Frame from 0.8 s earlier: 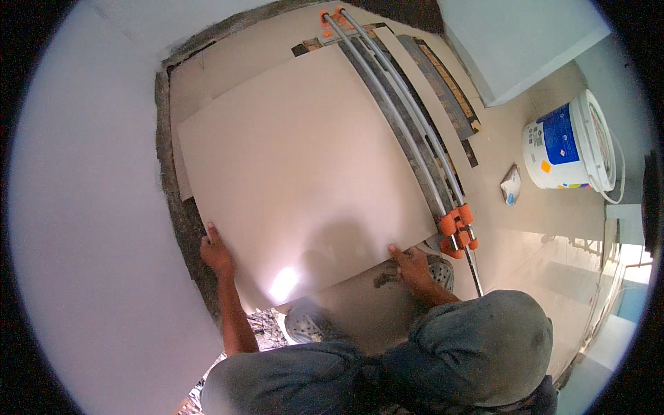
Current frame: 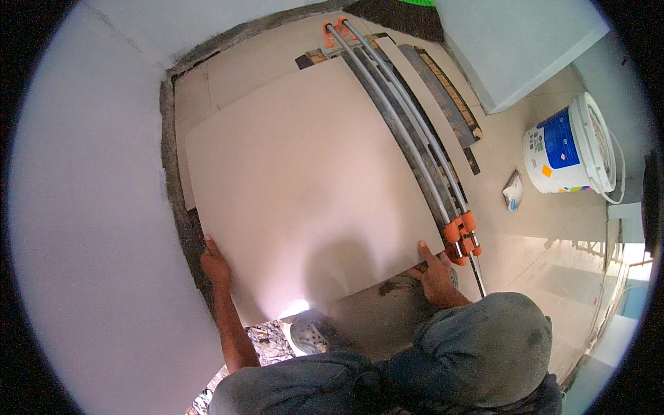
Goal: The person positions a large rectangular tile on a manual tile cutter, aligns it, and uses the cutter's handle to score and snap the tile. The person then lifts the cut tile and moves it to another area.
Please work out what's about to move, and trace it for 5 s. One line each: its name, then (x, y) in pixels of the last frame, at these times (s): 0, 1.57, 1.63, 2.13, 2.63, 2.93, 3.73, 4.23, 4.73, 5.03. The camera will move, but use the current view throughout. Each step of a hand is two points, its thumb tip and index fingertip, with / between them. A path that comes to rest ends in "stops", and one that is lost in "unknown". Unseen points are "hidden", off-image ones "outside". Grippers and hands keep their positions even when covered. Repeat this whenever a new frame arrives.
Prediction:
large beige tile: (309, 189) (255, 357) outside hidden hidden hidden hidden hidden hidden hidden
right hand: (422, 245)/(428, 246) (506, 244)/(502, 272) (551, 286)/(537, 307) unknown

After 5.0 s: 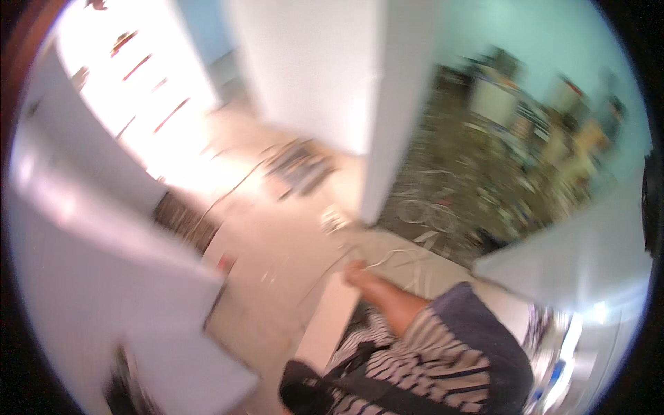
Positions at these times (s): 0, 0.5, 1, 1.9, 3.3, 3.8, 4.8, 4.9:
large beige tile: (329, 322) (290, 259) (251, 208) (196, 149) (159, 129) (153, 136) (142, 146) (143, 147)
left hand: (295, 364)/(297, 366) (260, 268)/(262, 273) (231, 273)/(235, 278) (181, 186)/(183, 193) (174, 127)/(179, 131) (173, 132)/(178, 131) (165, 142)/(169, 139) (167, 143)/(170, 140)
right hand: (355, 282)/(355, 277) (309, 217)/(312, 213) (263, 158)/(268, 157) (211, 117)/(214, 118) (153, 120)/(153, 122) (137, 139)/(137, 141) (121, 148)/(129, 150) (121, 142)/(129, 148)

